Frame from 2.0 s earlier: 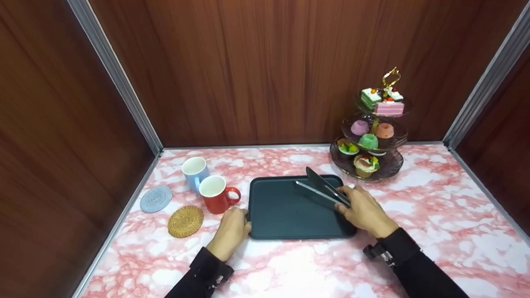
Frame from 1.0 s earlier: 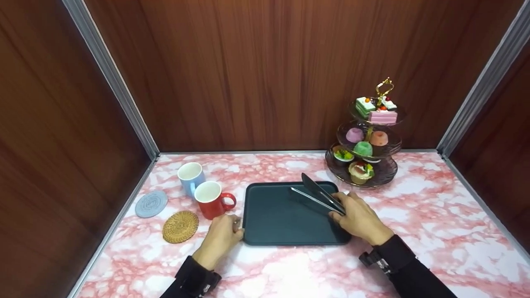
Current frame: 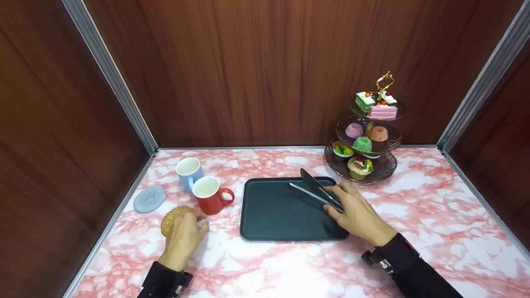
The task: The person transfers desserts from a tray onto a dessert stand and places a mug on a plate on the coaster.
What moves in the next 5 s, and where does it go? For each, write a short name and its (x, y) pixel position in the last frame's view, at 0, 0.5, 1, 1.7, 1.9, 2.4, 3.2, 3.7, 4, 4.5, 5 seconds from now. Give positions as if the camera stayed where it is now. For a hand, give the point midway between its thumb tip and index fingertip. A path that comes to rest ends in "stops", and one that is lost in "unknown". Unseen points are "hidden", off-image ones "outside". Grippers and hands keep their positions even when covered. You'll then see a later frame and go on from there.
round woven rattan coaster: (175, 219) (183, 216) (190, 221) (210, 237) (215, 240) (230, 251) (252, 261) (269, 260) (280, 260) (293, 260) (304, 261)
left hand: (210, 218) (197, 216) (202, 220) (215, 229) (221, 232) (233, 242) (250, 254) (268, 256) (281, 256) (295, 257) (303, 255)
right hand: (328, 195) (317, 200) (304, 207) (288, 221) (283, 226) (269, 241) (266, 263) (284, 258) (294, 257) (304, 257) (314, 258)

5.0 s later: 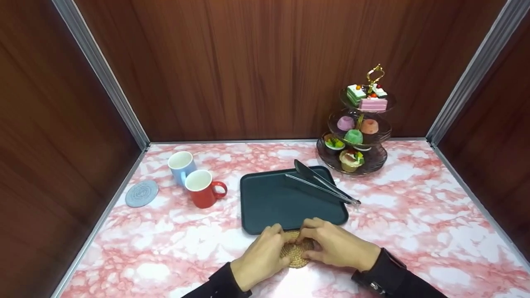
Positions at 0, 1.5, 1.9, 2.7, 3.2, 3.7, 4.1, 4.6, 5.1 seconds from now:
round woven rattan coaster: (296, 250) (332, 241) (347, 237) (372, 212) (381, 196) stops
left hand: (295, 246) (295, 252) (295, 252) (295, 253) (295, 252) (295, 251) (290, 237) (272, 212) (248, 193)
right hand: (305, 248) (341, 239) (356, 235) (382, 209) (391, 196) (392, 194) (382, 190) (368, 187) (351, 189)

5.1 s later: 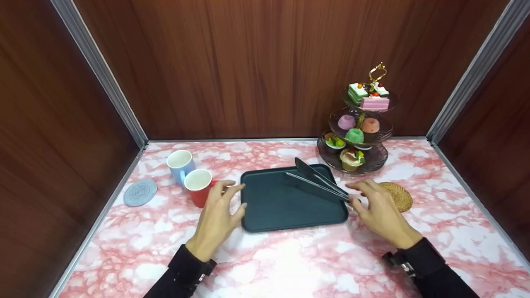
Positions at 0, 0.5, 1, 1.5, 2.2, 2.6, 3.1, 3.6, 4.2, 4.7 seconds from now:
red mug with white inside: (199, 188) (199, 188) (199, 188) (199, 188) (201, 185) (204, 186) (208, 186) (218, 185) (237, 191) (249, 198)
left hand: (248, 193) (229, 183) (216, 180) (207, 178) (205, 180) (209, 181) (212, 182) (222, 180) (241, 186) (254, 193)
right hand: (352, 189) (334, 191) (316, 192) (305, 194) (290, 195) (281, 196) (274, 198) (272, 199) (267, 200) (270, 207)

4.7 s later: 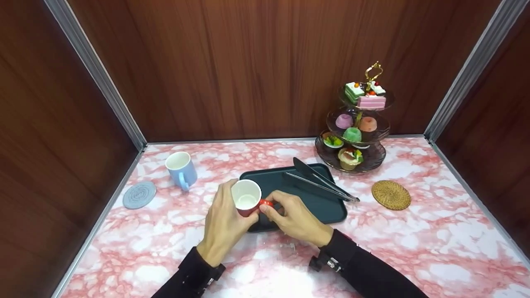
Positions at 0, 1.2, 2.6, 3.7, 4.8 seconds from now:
red mug with white inside: (247, 199) (276, 194) (318, 192) (355, 177) (383, 176)
left hand: (253, 193) (281, 189) (317, 185) (300, 191) (263, 187)
right hand: (269, 207) (295, 205) (341, 199) (378, 184) (405, 184)

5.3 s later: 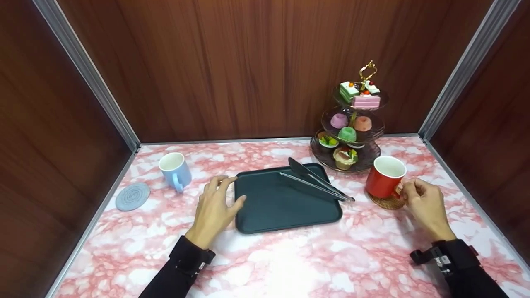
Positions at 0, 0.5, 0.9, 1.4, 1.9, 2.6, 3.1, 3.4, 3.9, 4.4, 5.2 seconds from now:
round grey-blue coaster: (132, 196) (132, 196) (132, 196) (132, 196) (132, 196) (132, 196) (132, 196) (132, 196) (130, 195) (131, 197) (150, 205)
left hand: (244, 185) (230, 184) (219, 185) (205, 185) (198, 184) (182, 185) (165, 188) (158, 194) (157, 200) (157, 202) (165, 208)
right hand: (408, 185) (411, 186) (413, 187) (412, 188) (417, 179) (405, 169) (387, 169) (378, 172) (362, 175) (349, 178) (328, 188)

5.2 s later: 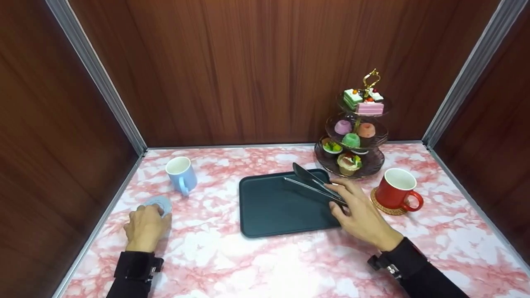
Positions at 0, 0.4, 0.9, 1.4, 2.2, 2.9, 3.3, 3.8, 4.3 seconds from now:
round grey-blue coaster: (157, 207) (174, 213) (190, 218) (206, 226) (226, 246) (246, 258) (257, 261) (275, 259) (289, 258)
left hand: (171, 211) (180, 217) (195, 223) (210, 223) (231, 240) (251, 253) (261, 257) (278, 255) (291, 252)
right hand: (332, 193) (324, 196) (315, 200) (303, 205) (286, 219) (283, 234) (283, 246) (287, 256) (296, 255)

